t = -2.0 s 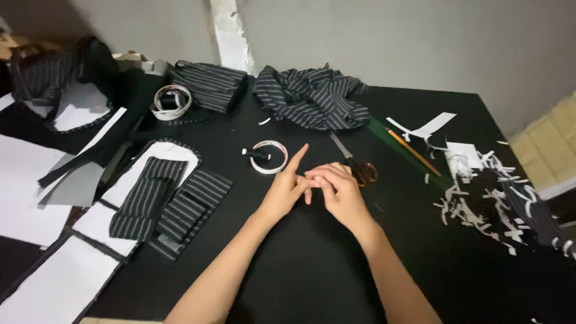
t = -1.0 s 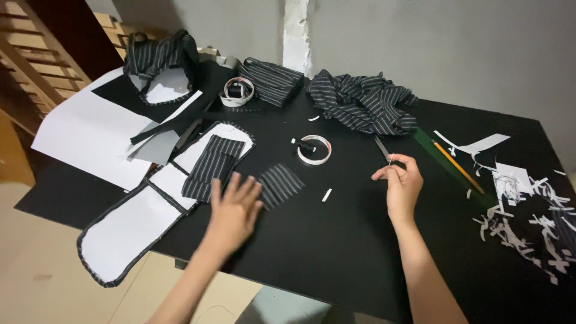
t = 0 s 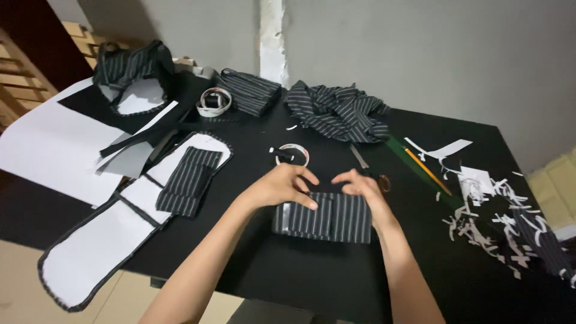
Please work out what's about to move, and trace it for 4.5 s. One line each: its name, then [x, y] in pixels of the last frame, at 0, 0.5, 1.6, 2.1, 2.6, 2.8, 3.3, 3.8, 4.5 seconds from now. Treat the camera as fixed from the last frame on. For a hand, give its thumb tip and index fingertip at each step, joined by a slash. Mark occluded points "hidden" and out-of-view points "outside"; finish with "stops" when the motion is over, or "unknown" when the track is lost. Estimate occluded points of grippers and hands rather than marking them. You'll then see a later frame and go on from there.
striped fabric pocket panel with white backing: [321, 218] [334, 162] [336, 178] [316, 173] [318, 176] [318, 176] [329, 183] [337, 183] [338, 184]
left hand: [316, 210]/[317, 184] [323, 158]/[319, 145] [323, 173]/[324, 170] [317, 150]/[318, 155] [324, 158]/[323, 159] [324, 158]/[325, 159] [333, 167]/[334, 163] [323, 171]/[329, 168] [323, 173]/[327, 169]
right hand: [352, 172]/[331, 181] [347, 178]/[346, 173] [355, 169]/[356, 179] [327, 182]/[335, 179] [333, 180]/[334, 183] [335, 180]/[336, 185] [348, 173]/[349, 171] [357, 173]/[357, 173] [358, 174]/[364, 179]

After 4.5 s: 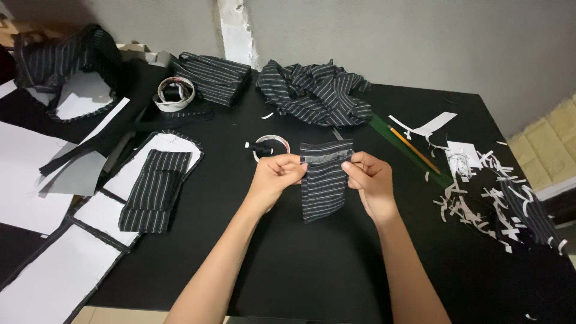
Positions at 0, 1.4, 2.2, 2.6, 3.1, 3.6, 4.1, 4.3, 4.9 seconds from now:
striped fabric pocket panel with white backing: [324, 180] [299, 190] [303, 195] [300, 198] [300, 204] [298, 207] [297, 203] [296, 206] [295, 214]
left hand: [306, 169]/[311, 164] [312, 161]/[304, 157] [318, 169]/[311, 162] [315, 169]/[310, 163] [316, 170]/[313, 163] [314, 171]/[311, 167] [313, 169]/[308, 168] [313, 170]/[309, 167] [316, 177]/[312, 177]
right hand: [344, 165]/[351, 170] [338, 160]/[336, 152] [325, 167]/[325, 167] [323, 171]/[323, 171] [323, 173]/[323, 173] [320, 172]/[322, 173] [321, 171]/[323, 170] [321, 172]/[323, 174] [319, 175]/[321, 178]

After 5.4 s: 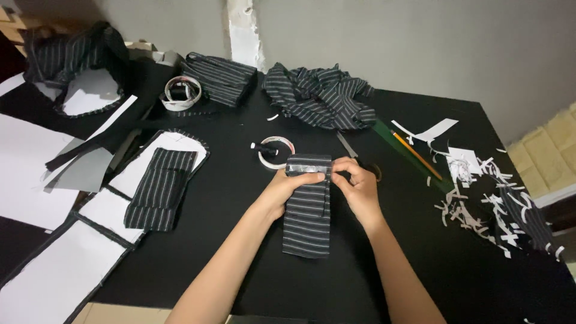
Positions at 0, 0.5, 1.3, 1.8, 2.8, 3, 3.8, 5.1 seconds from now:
striped fabric pocket panel with white backing: [308, 206] [311, 206] [313, 203] [310, 200] [288, 183] [298, 187] [304, 189] [330, 177]
left hand: [327, 173]/[317, 169] [331, 173]/[321, 168] [333, 171]/[323, 165] [324, 163]/[312, 158] [294, 153]/[287, 153] [315, 159]/[304, 154] [323, 167]/[316, 159] [322, 178]/[335, 171]
right hand: [330, 175]/[330, 174] [334, 171]/[334, 177] [335, 171]/[334, 174] [339, 162]/[338, 156] [495, 180]/[498, 176] [371, 157]/[367, 145] [326, 173]/[325, 169] [343, 177]/[335, 172]

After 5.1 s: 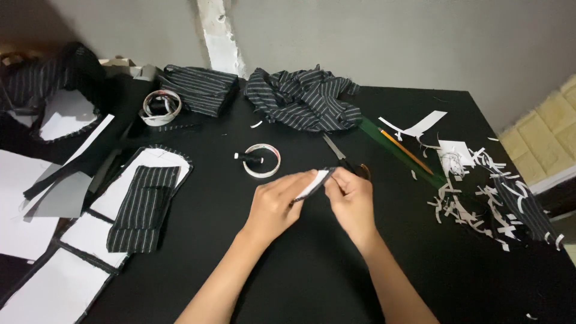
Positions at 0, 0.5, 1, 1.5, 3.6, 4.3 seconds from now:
striped fabric pocket panel with white backing: [314, 184] [287, 179] [299, 186] [297, 182] [302, 208] [302, 208]
left hand: [304, 187]/[316, 179] [299, 181]/[309, 182] [300, 188]/[313, 184] [298, 179]/[306, 176] [304, 177]/[301, 170] [307, 174]/[301, 170]
right hand: [330, 181]/[321, 177] [319, 185]/[311, 187] [326, 185]/[313, 183] [318, 181]/[314, 189] [474, 176]/[483, 171] [318, 177]/[316, 173]

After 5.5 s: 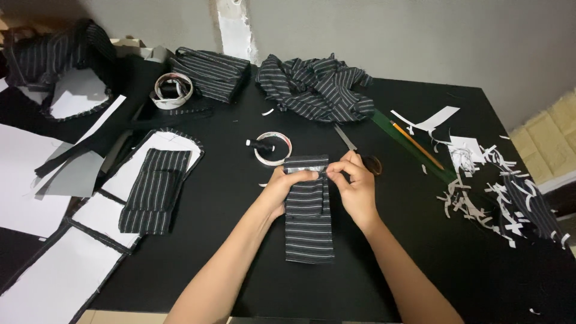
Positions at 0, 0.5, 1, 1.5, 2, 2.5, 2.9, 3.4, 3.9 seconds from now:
striped fabric pocket panel with white backing: [308, 209] [315, 205] [309, 209] [306, 213] [315, 206] [314, 209] [313, 198] [308, 203] [312, 188]
sewing needle with black thread: [325, 173] [329, 166] [327, 171] [326, 174] [330, 168] [331, 171] [325, 161] hidden hidden
left hand: [320, 174]/[316, 171] [323, 168]/[318, 165] [319, 174]/[315, 168] [321, 178]/[318, 173] [324, 171]/[318, 169] [326, 171]/[319, 167] [320, 165]/[312, 161] [317, 167]/[309, 162] [311, 157]/[305, 156]
right hand: [327, 172]/[327, 174] [330, 169]/[328, 168] [329, 171]/[329, 171] [326, 176]/[327, 178] [330, 172]/[329, 171] [333, 171]/[332, 176] [331, 162]/[330, 161] [341, 174]/[339, 175] [403, 142]/[398, 140]

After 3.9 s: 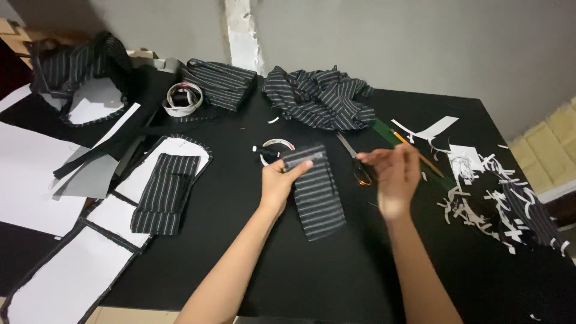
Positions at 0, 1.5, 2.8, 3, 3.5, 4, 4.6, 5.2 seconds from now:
striped fabric pocket panel with white backing: [314, 193] [302, 171] [313, 163] [320, 157] [327, 156] [311, 159] [324, 149] [326, 175]
left hand: [314, 162]/[307, 162] [331, 185]/[326, 193] [299, 155]/[301, 156] [269, 145]/[270, 144] [303, 162]/[305, 153] [322, 171]/[317, 165] [314, 169]/[316, 171] [326, 188]/[333, 157]
right hand: [401, 149]/[396, 147] [361, 170]/[347, 170] [332, 175]/[333, 175] [338, 172]/[340, 171] [352, 167]/[355, 169] [328, 178]/[326, 179] [342, 167]/[345, 169] [356, 169]/[335, 163]

